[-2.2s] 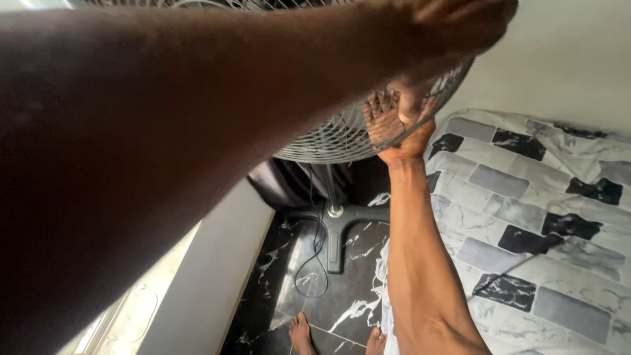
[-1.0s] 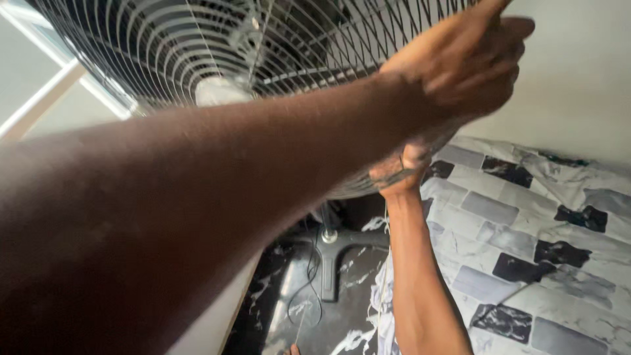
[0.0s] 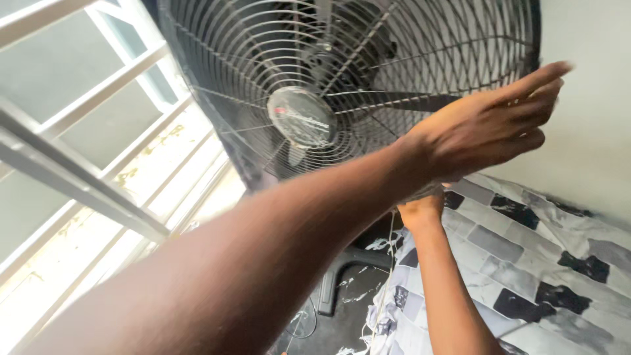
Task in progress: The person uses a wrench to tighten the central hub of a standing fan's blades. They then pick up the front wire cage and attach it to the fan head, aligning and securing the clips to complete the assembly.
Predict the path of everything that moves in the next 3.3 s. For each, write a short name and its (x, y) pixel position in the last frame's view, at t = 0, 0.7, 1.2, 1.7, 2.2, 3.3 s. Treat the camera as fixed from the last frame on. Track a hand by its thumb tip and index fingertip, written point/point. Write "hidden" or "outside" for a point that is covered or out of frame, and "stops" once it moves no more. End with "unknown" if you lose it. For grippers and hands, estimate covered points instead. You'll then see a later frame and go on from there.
round wire fan cage: (304, 116) (345, 109) (361, 132) (361, 150) (355, 151) (344, 150)
left hand: (488, 147)/(522, 120) (230, 167)/(253, 171) (217, 139)/(249, 133) (218, 142)/(254, 138) (215, 142)/(253, 137) (217, 142)/(249, 142)
right hand: (428, 171)/(417, 163) (373, 201)/(344, 193) (343, 205)/(321, 199) (323, 182)/(303, 175) (347, 188)/(340, 182) (317, 191)/(308, 188)

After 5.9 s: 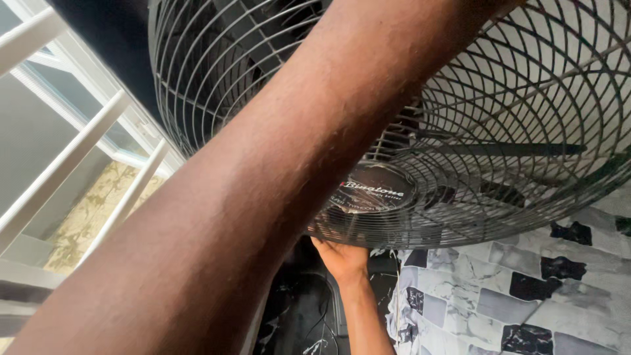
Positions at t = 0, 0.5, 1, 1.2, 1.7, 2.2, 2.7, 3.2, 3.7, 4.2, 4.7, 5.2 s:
round wire fan cage: (375, 185) (435, 177) (381, 170) (381, 170) (378, 180) (373, 186) (383, 247) stops
right hand: (354, 216)/(336, 207) (344, 217)/(325, 208) (388, 243)/(381, 235) (504, 218)/(505, 211) (524, 145)/outside (540, 150)/outside (526, 187)/(542, 125) (566, 342)/(452, 274) outside/(384, 317) outside/(382, 336) outside/(387, 340) outside/(388, 346)

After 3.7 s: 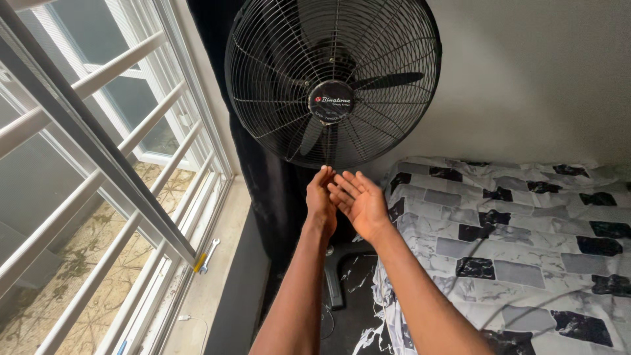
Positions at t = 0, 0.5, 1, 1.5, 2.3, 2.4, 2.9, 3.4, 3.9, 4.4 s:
left hand: (322, 167)/(333, 167) (322, 180)/(332, 180) (325, 181)/(334, 181) (326, 184)/(335, 184) (326, 185)/(335, 184) (326, 184)/(336, 184) (327, 183)/(337, 182) (327, 181)/(337, 180) (328, 181)/(338, 179) (330, 176)/(341, 180)
right hand: (360, 173)/(343, 173) (359, 185)/(344, 185) (361, 186)/(346, 186) (362, 188)/(347, 187) (362, 188)/(347, 187) (363, 187)/(348, 186) (364, 186)/(349, 184) (364, 185)/(349, 183) (365, 183)/(350, 182) (367, 177)/(351, 175)

